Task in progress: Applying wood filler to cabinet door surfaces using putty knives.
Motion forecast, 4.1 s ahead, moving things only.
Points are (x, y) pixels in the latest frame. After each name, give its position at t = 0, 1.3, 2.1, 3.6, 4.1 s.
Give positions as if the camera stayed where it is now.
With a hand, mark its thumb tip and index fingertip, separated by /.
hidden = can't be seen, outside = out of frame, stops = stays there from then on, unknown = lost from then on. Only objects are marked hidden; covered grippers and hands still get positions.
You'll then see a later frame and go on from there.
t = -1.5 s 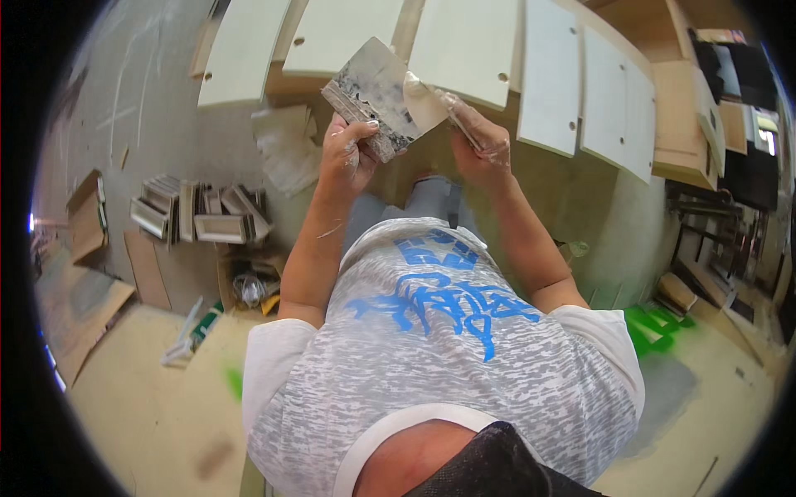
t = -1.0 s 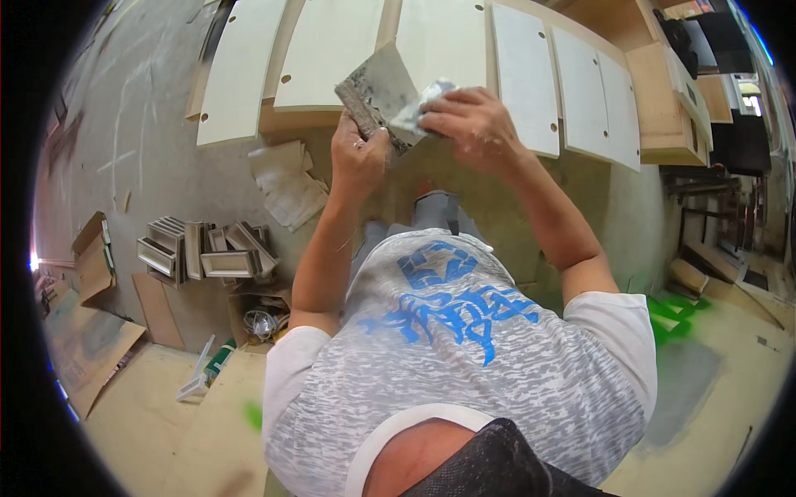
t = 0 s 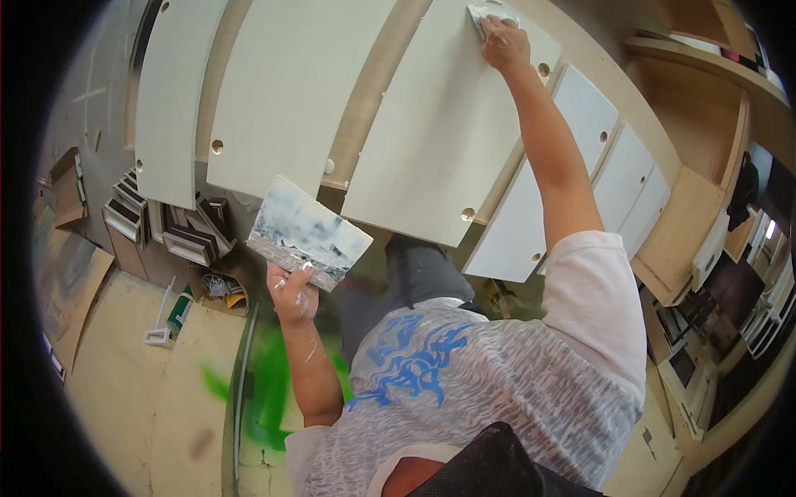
wide putty knife: (307, 236) (313, 257) (300, 251) (318, 212) (332, 192)
narrow putty knife: (490, 17) hidden (433, 147) hidden (404, 155)
left hand: (308, 270)/(289, 229) (311, 290)/(296, 253) (295, 283)/(284, 247) (324, 240)/(307, 203) (322, 224)/(320, 185)
right hand: (492, 35)/(487, 27) (495, 27)/(482, 21) (447, 155)/(435, 146) outside (419, 168)/(410, 161)

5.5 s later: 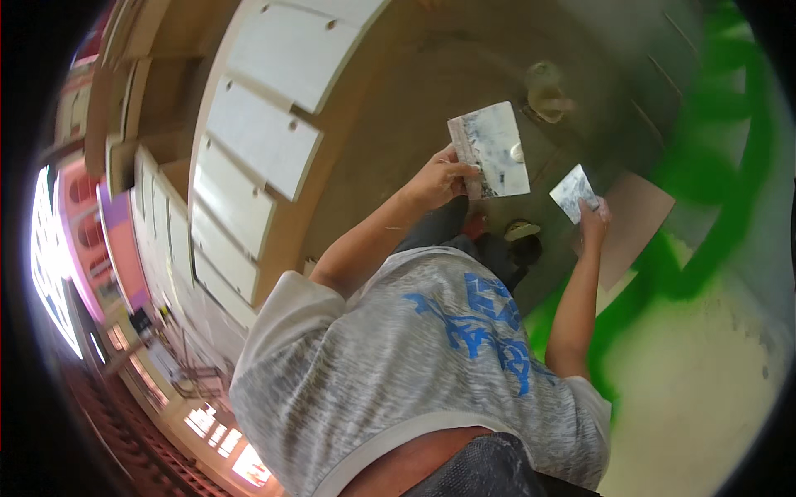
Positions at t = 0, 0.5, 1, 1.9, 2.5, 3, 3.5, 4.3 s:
wide putty knife: (489, 152) (458, 158) (458, 164) (462, 157) (479, 148) (433, 89) (232, 129) (175, 397)
narrow putty knife: (573, 194) (556, 178) (553, 162) (523, 204) (554, 176) (503, 80) outside (204, 336)
flat wooden stirring stick: (555, 104) (555, 104) (537, 123) (501, 159) (520, 141) hidden hidden hidden
left hand: (474, 171)/(482, 147) (444, 170)/(450, 155) (442, 174)/(447, 162) (454, 166)/(461, 158) (470, 158)/(476, 150) (410, 115)/(422, 82) (261, 274)/(208, 105) (217, 423)/(181, 392)
right hand: (579, 198)/(589, 196) (558, 171)/(571, 175) (550, 161)/(557, 162) (539, 223)/(541, 212) (559, 184)/(565, 185) (505, 116)/(509, 90) (657, 71)/outside (196, 352)/(176, 284)

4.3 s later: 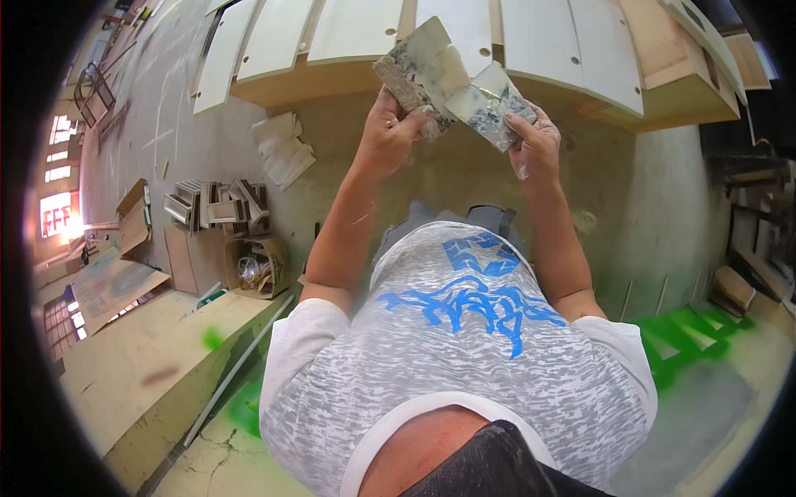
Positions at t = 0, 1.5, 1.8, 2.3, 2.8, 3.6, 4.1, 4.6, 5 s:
wide putty knife: (420, 75) (228, 125) (246, 97) (275, 15) (259, 66) (288, 82) (282, 88) (278, 98) (266, 137)
narrow putty knife: (493, 107) (335, 53) (346, 16) outside outside outside outside (379, 24) (365, 51)
left hand: (427, 111)/(417, 78) (228, 147)/(221, 129) (239, 114)/(241, 98) (276, 26)/(274, 17) (259, 70)/(255, 69) (283, 84)/(282, 87) (278, 90)/(275, 94) (271, 105)/(271, 104) (259, 147)/(259, 141)
right hand: (513, 114)/(517, 97) (346, 56)/(344, 46) (354, 21)/(353, 4) (327, 4)/(312, 3) outside outside outside outside (374, 48)/(373, 48)

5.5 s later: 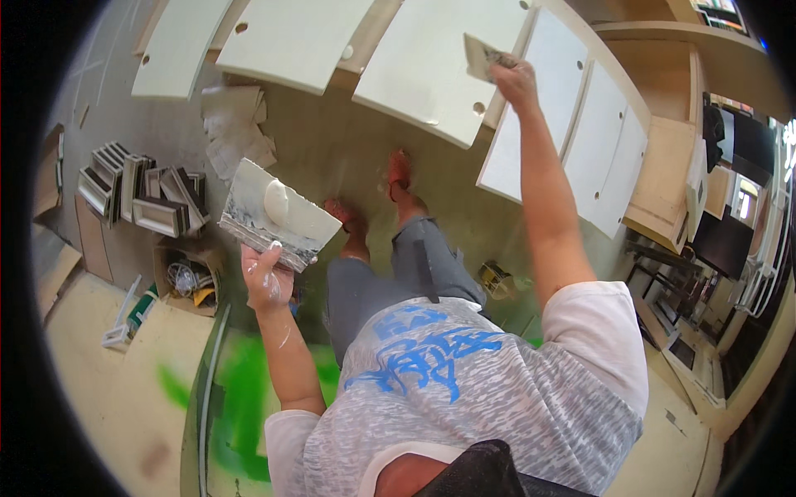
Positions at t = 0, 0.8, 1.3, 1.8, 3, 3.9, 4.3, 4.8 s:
wide putty knife: (277, 216) (344, 119) (334, 139) (318, 185) (397, 126) (305, 177) (321, 172) (328, 165)
narrow putty knife: (485, 58) (516, 0) hidden hidden (482, 151) (379, 130) (508, 43) (463, 85)
left hand: (276, 249)/(265, 212) (347, 144)/(325, 115) (339, 164)/(314, 138) (321, 215)/(299, 182) (389, 169)/(382, 113) (309, 214)/(292, 173) (326, 208)/(312, 166) (334, 190)/(315, 156)
right hand: (491, 65)/(490, 57) (518, 5)/(514, 1) outside (467, 42)/(466, 40) (490, 173)/(489, 150) (396, 132)/(394, 129) (508, 53)/(498, 39) outside

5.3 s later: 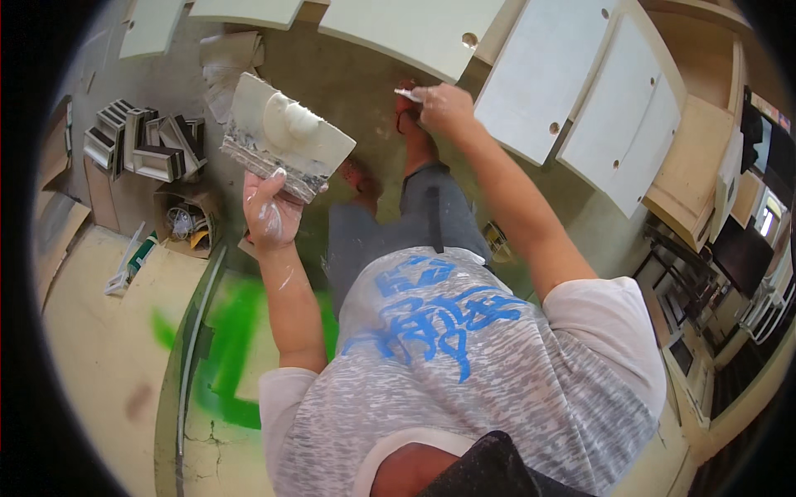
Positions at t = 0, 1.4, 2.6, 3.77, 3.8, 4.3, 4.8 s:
wide putty knife: (285, 139) (264, 72) (346, 97) (337, 121) (334, 123) (387, 78) (363, 62)
narrow putty knife: (408, 94) (505, 67) hidden (451, 49) (449, 59) (473, 88) (478, 45)
left hand: (278, 177)/(275, 133) (273, 128)/(250, 79) (349, 129)/(329, 94) (338, 161)/(324, 119) (339, 161)/(325, 119) (383, 120)/(374, 76) (362, 106)/(353, 58)
right hand: (432, 100)/(426, 94) (534, 82)/(512, 64) outside (470, 58)/(461, 51) (470, 63)/(460, 55) (485, 101)/(475, 82) (483, 43)/(482, 45)

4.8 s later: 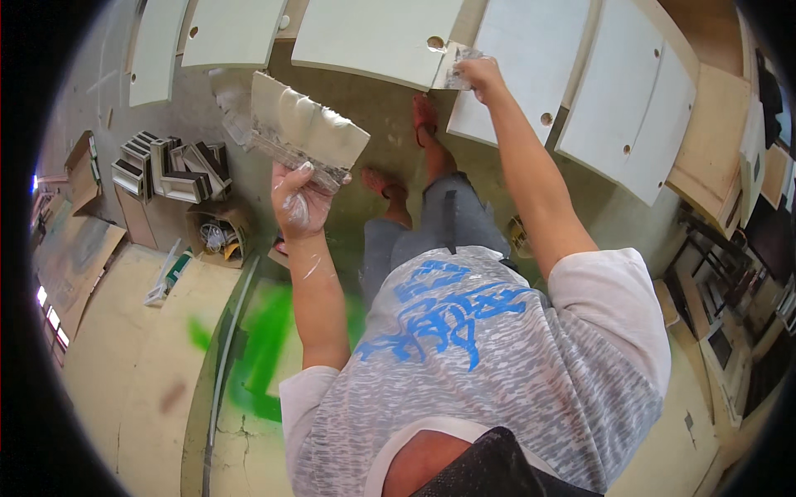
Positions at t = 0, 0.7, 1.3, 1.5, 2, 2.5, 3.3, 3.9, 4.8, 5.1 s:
wide putty knife: (305, 132) (294, 186) (298, 105) (294, 112) (289, 119) (293, 124) (312, 150) (318, 192) (443, 267) (443, 301)
narrow putty knife: (456, 67) (407, 101) outside outside outside hidden hidden (489, 157) (542, 278) (504, 359)
left hand: (306, 174)/(299, 126) (301, 219)/(291, 178) (306, 141)/(292, 102) (303, 142)/(288, 106) (305, 144)/(286, 112) (304, 150)/(290, 115) (317, 187)/(302, 148) (335, 230)/(308, 183) (432, 289)/(435, 253) (432, 325)/(445, 285)
right hand: (460, 65)/(462, 66) (427, 101)/(420, 94) outside outside outside outside outside (517, 168)/(512, 151) (550, 290)/(552, 273) (509, 354)/(514, 365)

